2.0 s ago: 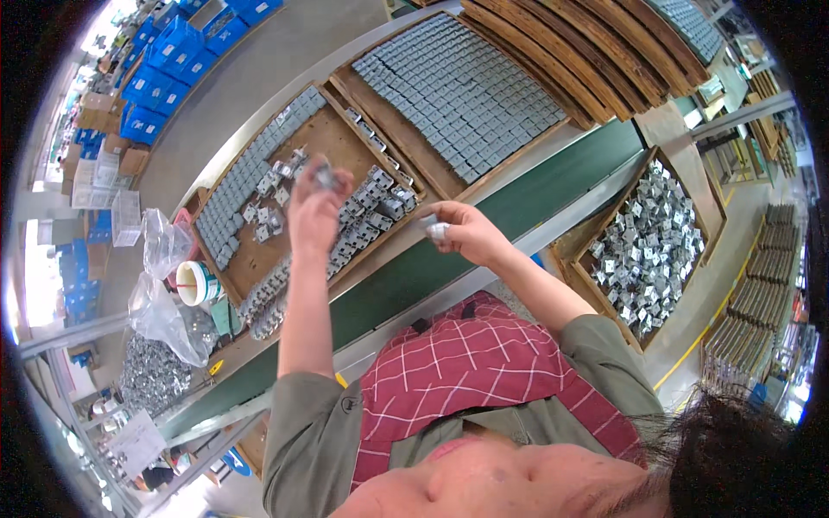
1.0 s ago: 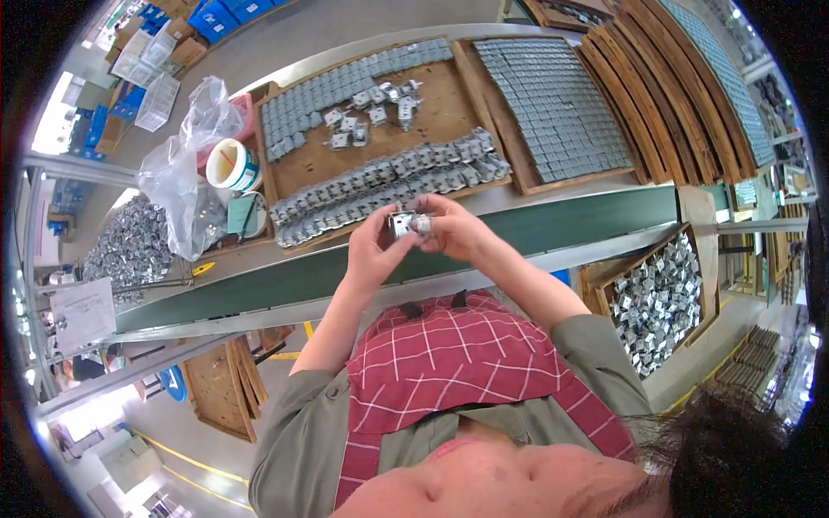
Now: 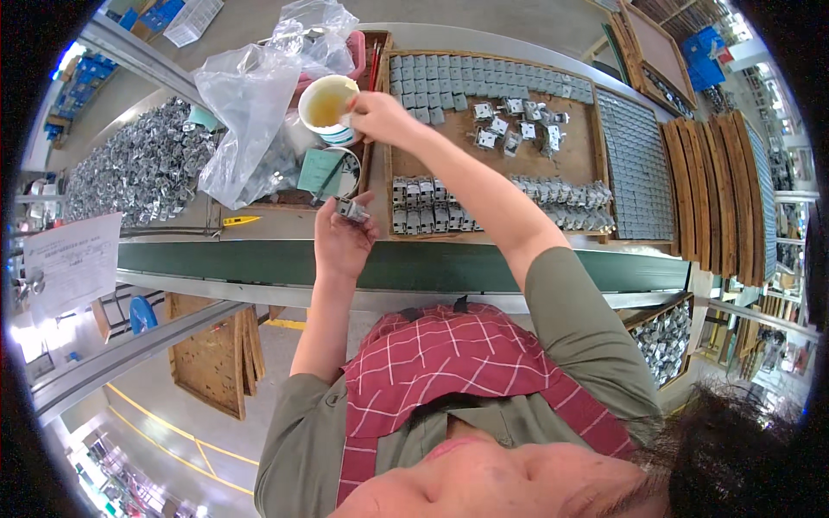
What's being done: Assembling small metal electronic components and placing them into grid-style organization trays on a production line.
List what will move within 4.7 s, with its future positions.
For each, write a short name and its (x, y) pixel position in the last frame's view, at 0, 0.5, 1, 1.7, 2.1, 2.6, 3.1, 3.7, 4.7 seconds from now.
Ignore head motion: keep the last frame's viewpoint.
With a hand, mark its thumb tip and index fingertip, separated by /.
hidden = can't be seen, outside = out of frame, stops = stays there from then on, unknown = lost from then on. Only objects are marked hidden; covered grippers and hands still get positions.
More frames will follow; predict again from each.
red-handled brush: (347, 110) (467, 122) (504, 136) (613, 171) (634, 171) (636, 170) (635, 175) (406, 86) (351, 107)
silver metal housing: (351, 211) (366, 207) (372, 197) (395, 151) (399, 159) hidden hidden (398, 165) (398, 165)
silver metal housing: (486, 139) (486, 139) (486, 139) (486, 139) (486, 139) (486, 139) (469, 140) (421, 219) (413, 204)
left hand: (331, 200)/(368, 196) (349, 196)/(373, 195) (356, 188)/(371, 186) (385, 162)/(390, 136) (388, 168)/(393, 151) (463, 152)/(471, 121) (458, 149)/(459, 127) (404, 229)/(414, 203) (409, 207)/(408, 181)
right hand: (342, 121)/(345, 119) (506, 104)/(497, 104) (519, 123)/(511, 123) (620, 156)/(615, 159) (643, 153)/(638, 154) (638, 152)/(636, 155) (639, 160)/(638, 163) (424, 85)/(414, 82) (442, 137)/(447, 121)

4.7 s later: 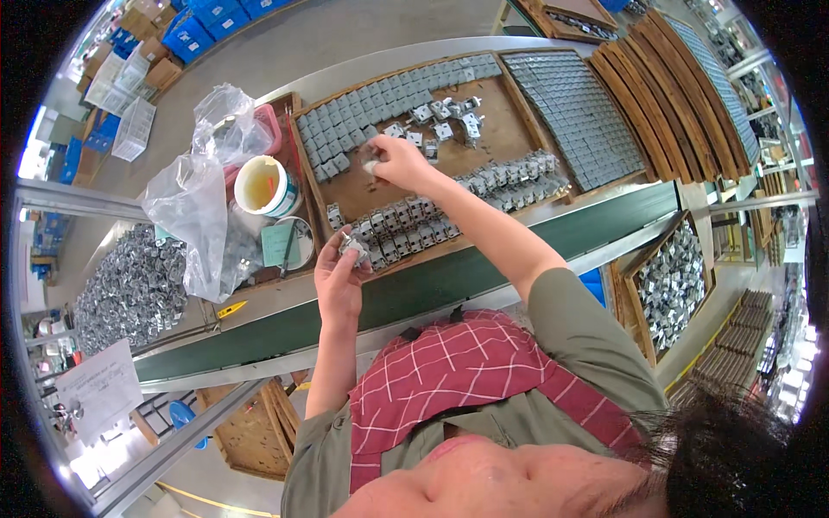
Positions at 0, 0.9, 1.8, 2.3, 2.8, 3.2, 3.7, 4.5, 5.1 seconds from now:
silver metal housing: (352, 249) (505, 235) (465, 251) (311, 217) (344, 204) stops
silver metal housing: (430, 150) (430, 150) (430, 150) (430, 150) (430, 150) (433, 176) (436, 215) (468, 222) (323, 215)
small grey metal cover: (369, 154) (511, 232) hidden hidden hidden hidden hidden hidden hidden
small grey metal cover: hidden hidden hidden (340, 157) (426, 187) (474, 203) (481, 223) hidden hidden
left hand: (353, 251)/(346, 227) (493, 235)/(485, 216) (474, 268)/(447, 219) (327, 214)/(315, 203) (343, 217)/(339, 194) (432, 155)/(427, 141) (425, 214)/(420, 200) (480, 237)/(453, 201) (342, 216)/(324, 201)
right hand: (367, 173)/(368, 155) (521, 237)/(505, 225) (471, 243)/(456, 249) (346, 175)/(343, 158) (426, 201)/(426, 180) (471, 213)/(473, 198) (482, 235)/(470, 223) (474, 222)/(462, 213) (338, 182)/(348, 164)

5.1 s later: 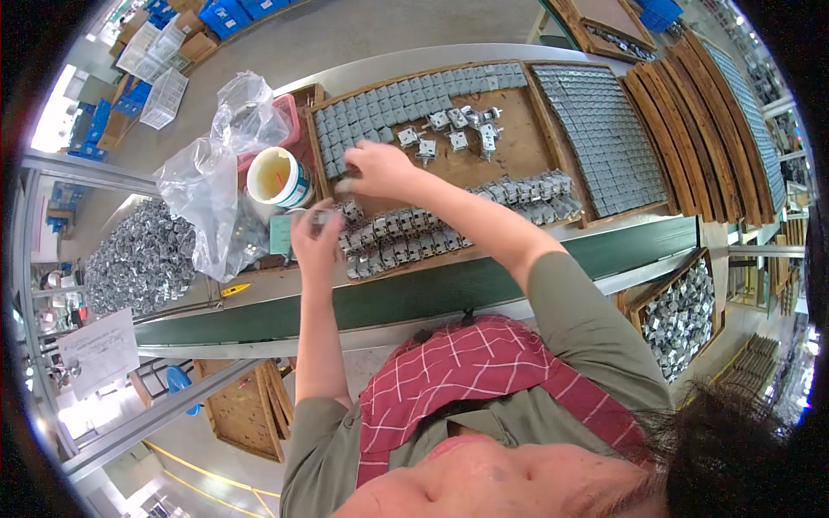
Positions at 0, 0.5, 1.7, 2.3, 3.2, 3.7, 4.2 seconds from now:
silver metal housing: (323, 218) (358, 198) (361, 205) stops
silver metal housing: (426, 149) hidden (465, 229) (470, 237) (339, 242) (370, 241) (384, 247)
small grey metal cover: (350, 170) (411, 173) (476, 236) hidden hidden hidden hidden
left hand: (342, 219)/(328, 202) (360, 208)/(357, 186) (462, 225)/(457, 212) (479, 250)/(462, 217) (363, 252)/(327, 207) (354, 237)/(364, 208) (368, 245)/(373, 215)
right hand: (344, 184)/(356, 166) (411, 184)/(412, 164) (485, 239)/(471, 228) (480, 231)/(468, 225) (351, 254)/(348, 241) (380, 259)/(379, 237) (388, 267)/(389, 246)

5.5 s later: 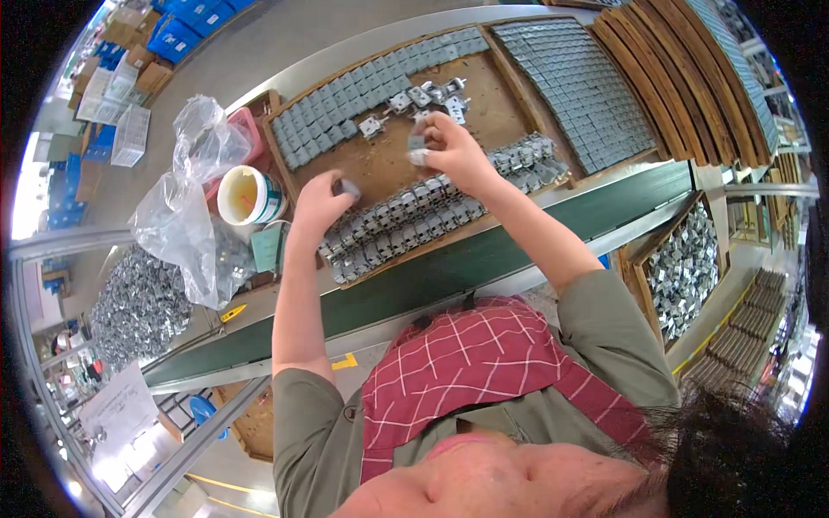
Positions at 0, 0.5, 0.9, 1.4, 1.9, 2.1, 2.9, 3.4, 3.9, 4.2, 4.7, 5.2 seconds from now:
silver metal housing: (370, 127) (392, 163) (413, 199) (461, 224) (425, 227) (388, 223) (357, 189) (359, 190) stops
silver metal housing: (400, 101) (400, 101) (400, 101) (400, 101) (400, 101) (400, 101) (400, 101) (410, 116) (422, 134) (439, 205) (472, 211) (415, 220)
small grey metal cover: (417, 141) (450, 182) (458, 208) (472, 214) hidden hidden hidden hidden hidden hidden hidden hidden
small grey metal cover: hidden hidden hidden hidden hidden hidden (370, 127) (476, 173) (482, 199) (476, 202) (488, 206) hidden
left hand: (351, 194)/(343, 171) (371, 131)/(376, 115) (412, 210)/(413, 191) (454, 231)/(446, 207) (440, 240)/(401, 186) (407, 234)/(376, 198) (355, 198)/(351, 174) (409, 97)/(421, 83) (418, 137)/(414, 126) (433, 203)/(428, 181) (467, 220)/(459, 200) (433, 234)/(405, 182)
right hand: (413, 154)/(414, 134) (448, 194)/(440, 174) (461, 216)/(448, 204) (472, 227)/(460, 204) (430, 225)/(422, 227) (389, 224)/(394, 232) (373, 137)/(367, 114) (468, 185)/(473, 168) (480, 213)/(470, 197) (481, 208)/(465, 194) (488, 216)/(474, 195) (420, 216)/(410, 222)

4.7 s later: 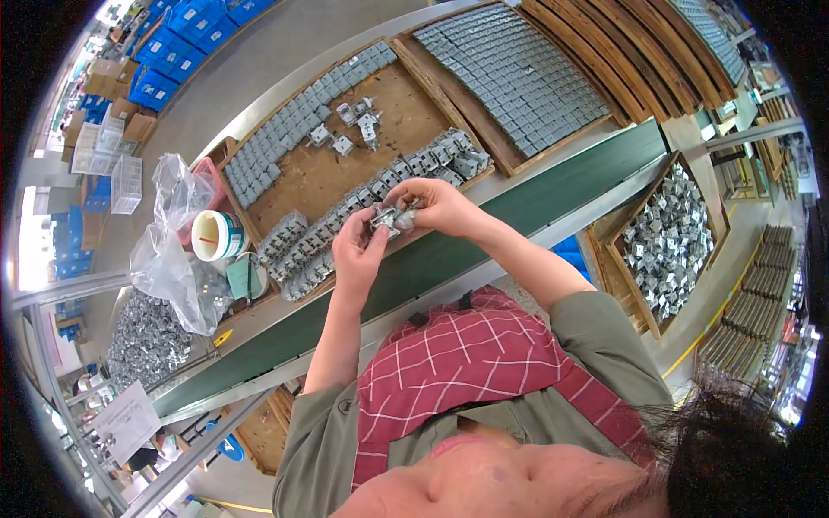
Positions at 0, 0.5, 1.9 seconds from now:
silver metal housing: (387, 220) (336, 238) hidden
left hand: (384, 230)/(376, 213) (357, 248)/(323, 206) (319, 155)/(323, 137)
right hand: (404, 222)/(389, 205) (339, 234)/(337, 241) (394, 194)/(392, 180)

